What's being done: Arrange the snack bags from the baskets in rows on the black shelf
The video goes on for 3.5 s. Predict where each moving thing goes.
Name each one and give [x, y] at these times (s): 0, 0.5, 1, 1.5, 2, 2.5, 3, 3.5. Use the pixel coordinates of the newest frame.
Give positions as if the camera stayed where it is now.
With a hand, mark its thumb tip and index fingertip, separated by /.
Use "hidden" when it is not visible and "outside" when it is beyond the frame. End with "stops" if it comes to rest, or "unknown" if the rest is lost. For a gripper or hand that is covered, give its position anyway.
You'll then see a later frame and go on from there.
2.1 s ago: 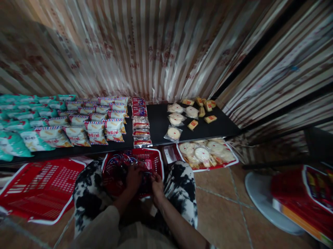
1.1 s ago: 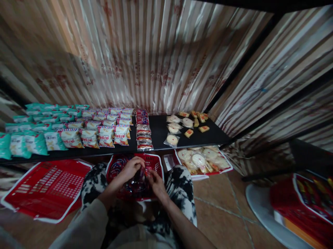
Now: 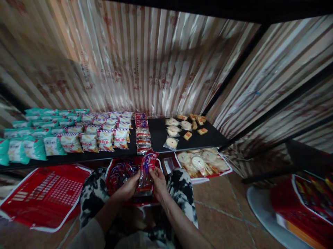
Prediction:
red and silver snack packet: [147, 172] [150, 173] [151, 158] [157, 160] [151, 143] [145, 134] stops
left hand: [143, 170]/[151, 173] [150, 169]/[148, 163] unknown
right hand: [150, 169]/[151, 167] [152, 167]/[151, 168] [155, 167]/[152, 165] [159, 157]/[157, 156] [155, 142]/[157, 138] unknown

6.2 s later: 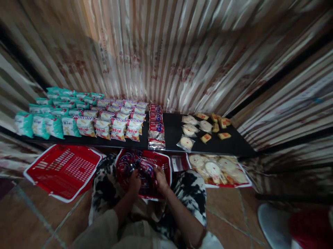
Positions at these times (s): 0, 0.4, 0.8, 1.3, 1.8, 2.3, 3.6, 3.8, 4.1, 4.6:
red and silver snack packet: [146, 173] [149, 168] [151, 170] [148, 165] [159, 158] [163, 160] [168, 119] [164, 115] [162, 112] [159, 110]

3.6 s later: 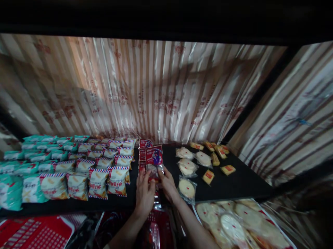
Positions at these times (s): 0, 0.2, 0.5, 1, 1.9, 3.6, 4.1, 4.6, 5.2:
red and silver snack packet: [155, 163] [151, 157] [150, 152] [147, 149] [147, 148] [147, 145] stops
red and silver snack packet: hidden hidden hidden hidden hidden outside outside outside [137, 236]
left hand: [151, 180]/[150, 171] [151, 172]/[148, 164] [147, 162]/[149, 157] [145, 158]/[148, 154] unknown
right hand: [158, 168]/[156, 167] [156, 157]/[156, 158] [156, 151]/[155, 150] [153, 150]/[152, 147] [149, 150]/[150, 147] outside outside outside [149, 237]/[152, 219]

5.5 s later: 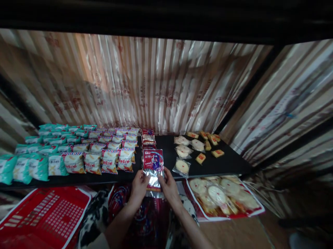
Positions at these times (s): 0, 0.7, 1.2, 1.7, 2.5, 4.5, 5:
red and silver snack packet: [153, 169] [151, 143] stops
left hand: [151, 175]/[148, 173] [147, 148]/[148, 144] stops
right hand: [158, 173]/[160, 167] [157, 146]/[156, 141] [156, 146]/[154, 143] [153, 144]/[151, 140] [146, 141]/[146, 138] [130, 217]/[125, 212] [126, 207]/[125, 211]

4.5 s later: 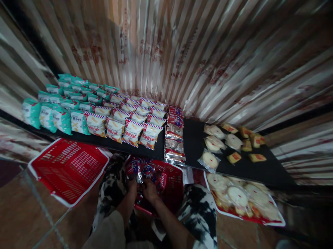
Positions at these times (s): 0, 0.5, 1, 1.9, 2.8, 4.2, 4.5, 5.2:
red and silver snack packet: [138, 173] [141, 173] [160, 185] [182, 188] [192, 152] [178, 138] [179, 137] [177, 132]
right hand: [144, 186]/[139, 180] [143, 180]/[141, 182] [171, 187]/[154, 190] [196, 185]/[180, 183] [200, 160]/[189, 154] [187, 140]/[186, 135] [187, 138]/[184, 132] [173, 131]/[174, 125]

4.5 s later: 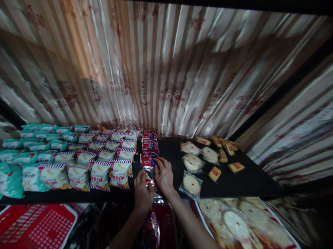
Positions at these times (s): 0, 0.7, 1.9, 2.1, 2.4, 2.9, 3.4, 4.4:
red and silver snack packet: [150, 166] [148, 161] [150, 161] [149, 161] [147, 160] stops
left hand: [147, 183]/[147, 173] [146, 177]/[147, 167] [152, 169]/[149, 160] [150, 169]/[148, 159] [148, 167]/[145, 158] [147, 167]/[144, 158] stops
right hand: [157, 165]/[154, 159] [145, 160]/[145, 153] [159, 145]/[157, 144] [159, 146]/[157, 144] [158, 146]/[155, 144] [164, 155]/[160, 152] [162, 163]/[156, 159] [154, 143]/[153, 141]

